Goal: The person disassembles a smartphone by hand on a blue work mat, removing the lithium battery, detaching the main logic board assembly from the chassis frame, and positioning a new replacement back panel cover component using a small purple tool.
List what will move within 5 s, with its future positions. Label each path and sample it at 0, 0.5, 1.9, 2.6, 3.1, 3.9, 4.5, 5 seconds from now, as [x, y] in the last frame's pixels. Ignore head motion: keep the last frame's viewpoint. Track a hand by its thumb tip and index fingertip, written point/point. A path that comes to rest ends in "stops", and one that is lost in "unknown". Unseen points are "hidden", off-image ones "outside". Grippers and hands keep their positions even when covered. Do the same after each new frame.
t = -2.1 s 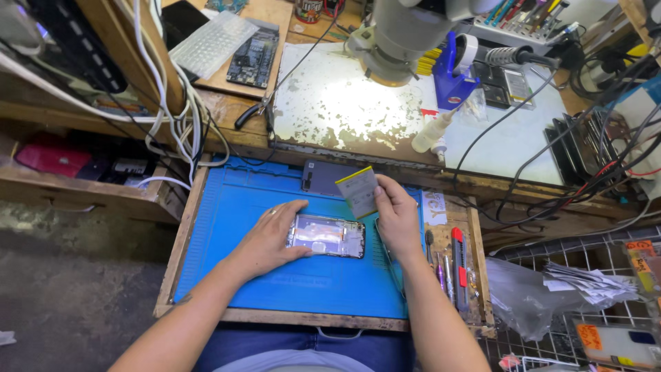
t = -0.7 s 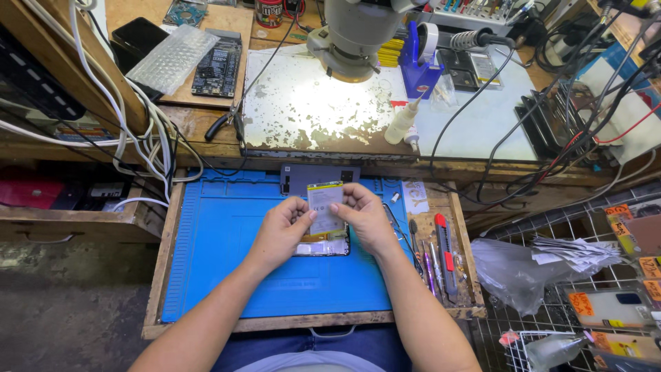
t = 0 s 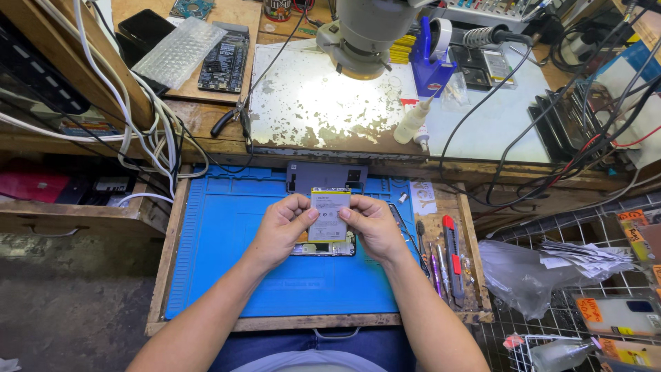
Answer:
grey phone battery with yellow edges: [328, 215] [331, 219] [319, 226] [322, 231] [327, 231] [333, 234] [338, 236] [340, 238]
left hand: [315, 210]/[319, 212] [316, 213]/[321, 215] [313, 208]/[313, 210] [319, 215]/[320, 218] [319, 218]/[324, 214] [321, 218]/[325, 214] [316, 214]/[321, 222] [324, 224]/[325, 217]
right hand: [344, 211]/[335, 203] [346, 215]/[339, 207] [339, 226]/[334, 207] [348, 211]/[342, 205] [351, 209]/[345, 204] [347, 211]/[345, 205] [347, 211]/[339, 212] [342, 213]/[339, 215]

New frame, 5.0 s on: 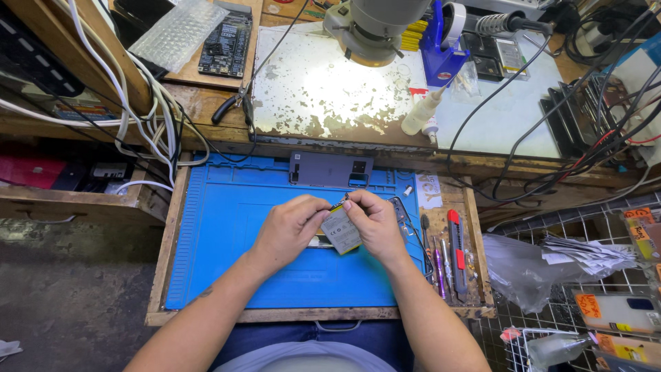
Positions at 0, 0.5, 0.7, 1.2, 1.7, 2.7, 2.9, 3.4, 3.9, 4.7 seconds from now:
left hand: [326, 215]/[328, 207] [322, 216]/[317, 212] [321, 208]/[322, 212] [318, 205]/[323, 213] [317, 212]/[319, 221] [316, 213]/[320, 224] [316, 212]/[319, 224] [316, 211]/[319, 223] [316, 210]/[320, 223] [324, 216]/[323, 214]

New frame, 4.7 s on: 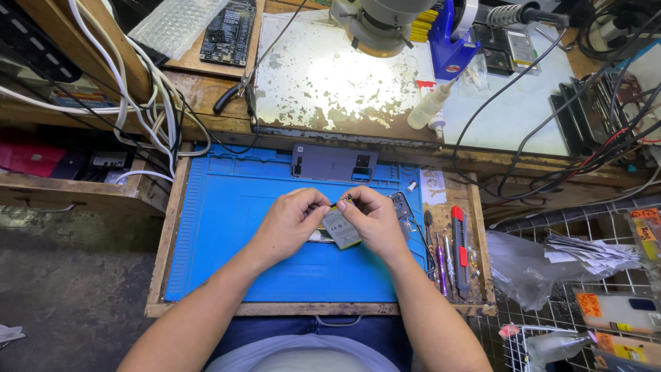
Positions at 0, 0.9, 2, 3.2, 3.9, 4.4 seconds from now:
grey phone battery with yellow edges: [341, 226] [345, 225] [337, 211] [365, 173] [386, 170] [356, 186]
open smartphone chassis: [320, 236] [320, 236] [320, 236] [326, 223] [317, 178] [319, 174]
left hand: [326, 209]/[326, 207] [330, 208]/[326, 213] [323, 196]/[324, 199] [310, 206]/[311, 205] [290, 170]/[296, 158] [306, 179]/[307, 168]
right hand: [341, 205]/[342, 204] [350, 197]/[350, 200] [356, 188]/[349, 184] [378, 180]/[375, 176] [400, 173]/[404, 157] [371, 189]/[377, 166]

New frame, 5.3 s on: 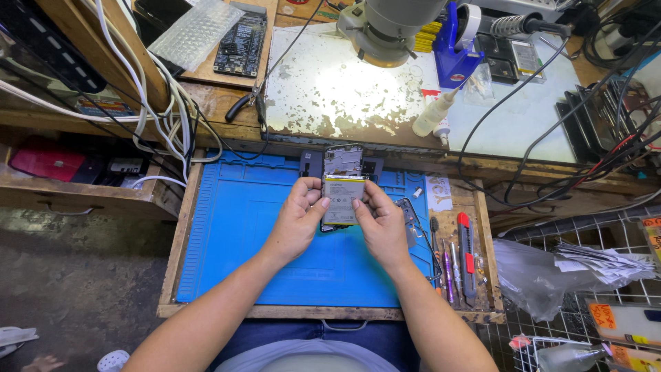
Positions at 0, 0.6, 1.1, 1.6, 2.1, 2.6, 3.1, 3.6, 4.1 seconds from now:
grey phone battery with yellow edges: [342, 200] [335, 202] [334, 203] [335, 207] [333, 212] [332, 210] [332, 212] [329, 205] [333, 198]
open smartphone chassis: [342, 188] [333, 191] [332, 191] [334, 197] [334, 202] [332, 200] [333, 201] [329, 195] [333, 189]
left hand: [328, 200]/[327, 187] [330, 201]/[327, 181] [324, 197]/[328, 179] [324, 199]/[330, 179] [330, 201]/[334, 186] [323, 193]/[330, 185] stops
right hand: [355, 202]/[357, 179] [341, 211]/[356, 174] [343, 211]/[352, 174] [359, 196]/[353, 183] [350, 201]/[349, 195] [350, 210]/[344, 193] [349, 204]/[344, 198] stops

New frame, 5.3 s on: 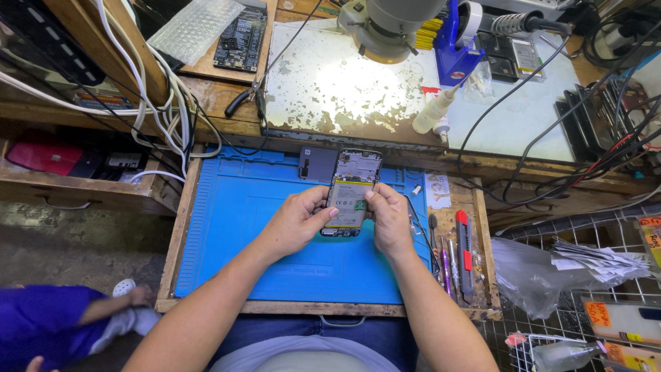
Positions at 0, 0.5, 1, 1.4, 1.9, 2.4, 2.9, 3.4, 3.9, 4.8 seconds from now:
grey phone battery with yellow edges: [348, 204] [349, 205] [342, 197] [331, 203] [330, 206] [332, 207] [334, 211] [336, 213] [314, 216] [335, 234]
open smartphone chassis: [350, 193] [351, 195] [345, 186] [332, 194] [332, 196] [334, 197] [336, 200] [339, 203] [321, 210] [338, 232]
left hand: [337, 211]/[343, 201] [337, 211]/[342, 201] [331, 200]/[336, 187] [326, 194]/[328, 183] [328, 196]/[330, 187] [328, 197]/[330, 190] [331, 201]/[332, 191] [333, 203]/[335, 194] [316, 204]/[325, 188] [330, 255]/[344, 212]
right hand: [369, 192]/[364, 200] [373, 189]/[360, 192] [355, 198]/[351, 191] [346, 204]/[340, 197] [353, 198]/[351, 186] [370, 187]/[361, 182] [361, 191]/[359, 189] [359, 192]/[360, 193] [404, 175]/[401, 168] [398, 177]/[401, 172]

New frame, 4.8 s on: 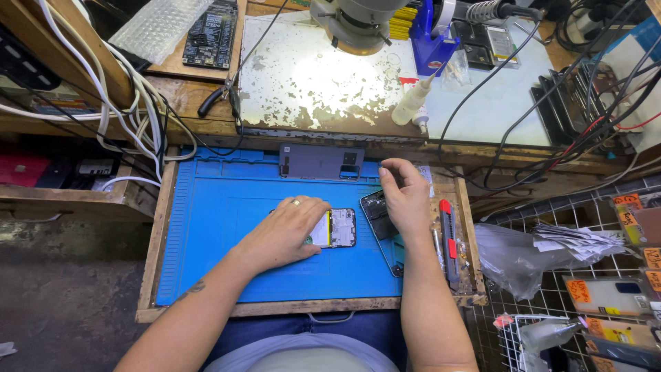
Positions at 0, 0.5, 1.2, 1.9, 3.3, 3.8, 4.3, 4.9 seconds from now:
grey phone battery with yellow edges: [320, 230] [320, 230] [308, 208] hidden [295, 205] stops
open smartphone chassis: [323, 228] [323, 228] [310, 206] hidden [301, 206] stops
purple phone back cover: [321, 162] [321, 162] [321, 160] [305, 207] [323, 244] [300, 248] [297, 254] [298, 255]
small purple screwdriver tool: [431, 255] [431, 255] [431, 255] [431, 255] [431, 255] [426, 245] [392, 254] [361, 244]
left hand: [317, 252]/[328, 208] [316, 251]/[325, 213] [306, 226]/[308, 194] [273, 177]/[269, 170] [312, 272]/[324, 227] [309, 274]/[311, 243] [313, 284]/[311, 252] [314, 285]/[313, 253]
right hand: [381, 170]/[384, 164] [373, 174]/[375, 167] [359, 164]/[368, 156] [347, 202]/[347, 200] [441, 241]/[442, 234] [429, 257]/[435, 237] [396, 256]/[394, 230] [359, 259]/[351, 240]

